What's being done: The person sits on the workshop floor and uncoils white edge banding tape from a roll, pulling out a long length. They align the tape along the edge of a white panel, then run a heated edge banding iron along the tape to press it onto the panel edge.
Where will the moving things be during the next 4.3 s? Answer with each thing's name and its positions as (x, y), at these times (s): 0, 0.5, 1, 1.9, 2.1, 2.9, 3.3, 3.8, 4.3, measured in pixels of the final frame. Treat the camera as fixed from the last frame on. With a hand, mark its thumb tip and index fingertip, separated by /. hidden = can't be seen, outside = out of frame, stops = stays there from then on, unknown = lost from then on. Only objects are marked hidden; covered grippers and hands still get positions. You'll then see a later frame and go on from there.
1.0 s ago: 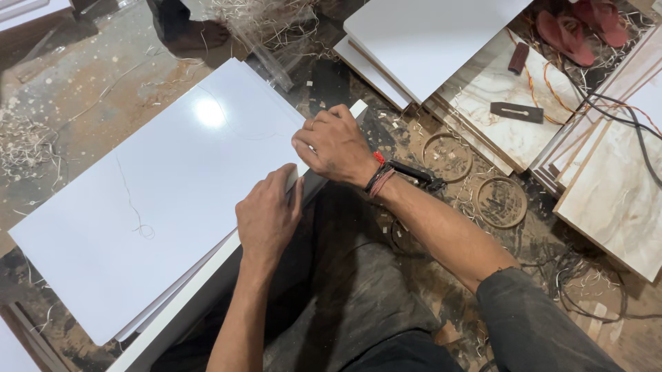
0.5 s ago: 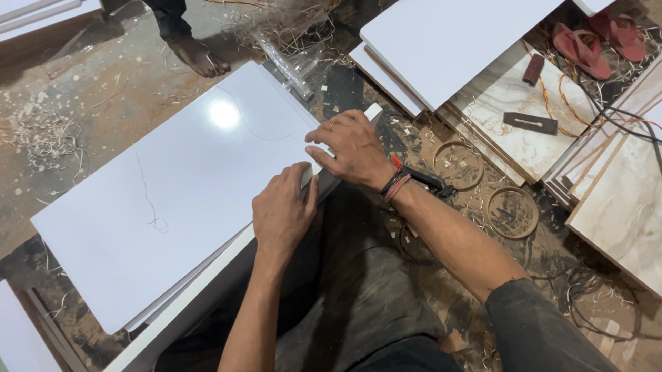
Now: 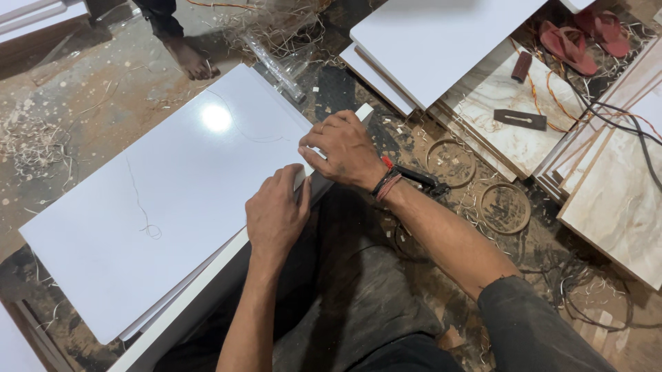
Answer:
long white edge-banded panel: (219, 269) (218, 273) (216, 276) (211, 277) (208, 283) (222, 265) (216, 270) (217, 276) (214, 276)
metal iron with black handle: (417, 182) (417, 182) (417, 182) (417, 182) (417, 182) (399, 187) (404, 169) (379, 100) (372, 96)
right hand: (301, 150)/(307, 148) (304, 150)/(307, 150) (305, 150)/(305, 143) (311, 114)/(313, 84) (365, 36)/(371, 14) (381, 170)/(396, 165) (416, 134)/(416, 141) (391, 43)/(402, 66) (369, 62)/(393, 69)

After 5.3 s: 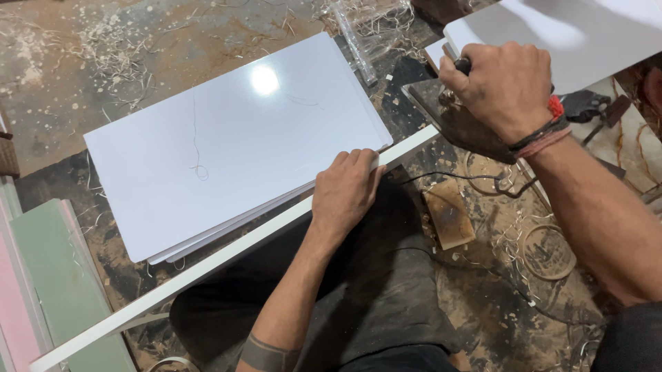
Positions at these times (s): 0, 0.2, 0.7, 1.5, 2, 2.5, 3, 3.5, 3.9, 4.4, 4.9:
metal iron with black handle: (476, 116) (448, 133) (483, 110) (480, 114) (371, 166) (452, 121) (385, 165) (388, 156) (486, 102) (491, 109) (389, 166)
left hand: (384, 168)/(369, 164) (383, 168)/(369, 162) (382, 171)/(368, 166) (382, 169)/(370, 162) (326, 202)/(314, 194) (324, 201)/(309, 201) (312, 206)/(301, 199) (306, 207)/(293, 204) (310, 210)/(298, 206) (305, 212)/(294, 207) (300, 213)/(288, 205)
right hand: (434, 62)/(470, 78) (409, 90)/(444, 106) (474, 37)/(484, 65) (455, 54)/(476, 79) (319, 130)/(360, 126) (422, 73)/(450, 72) (338, 119)/(373, 118) (350, 112)/(378, 109) (498, 24)/(506, 50) (508, 37)/(514, 66) (353, 119)/(384, 122)

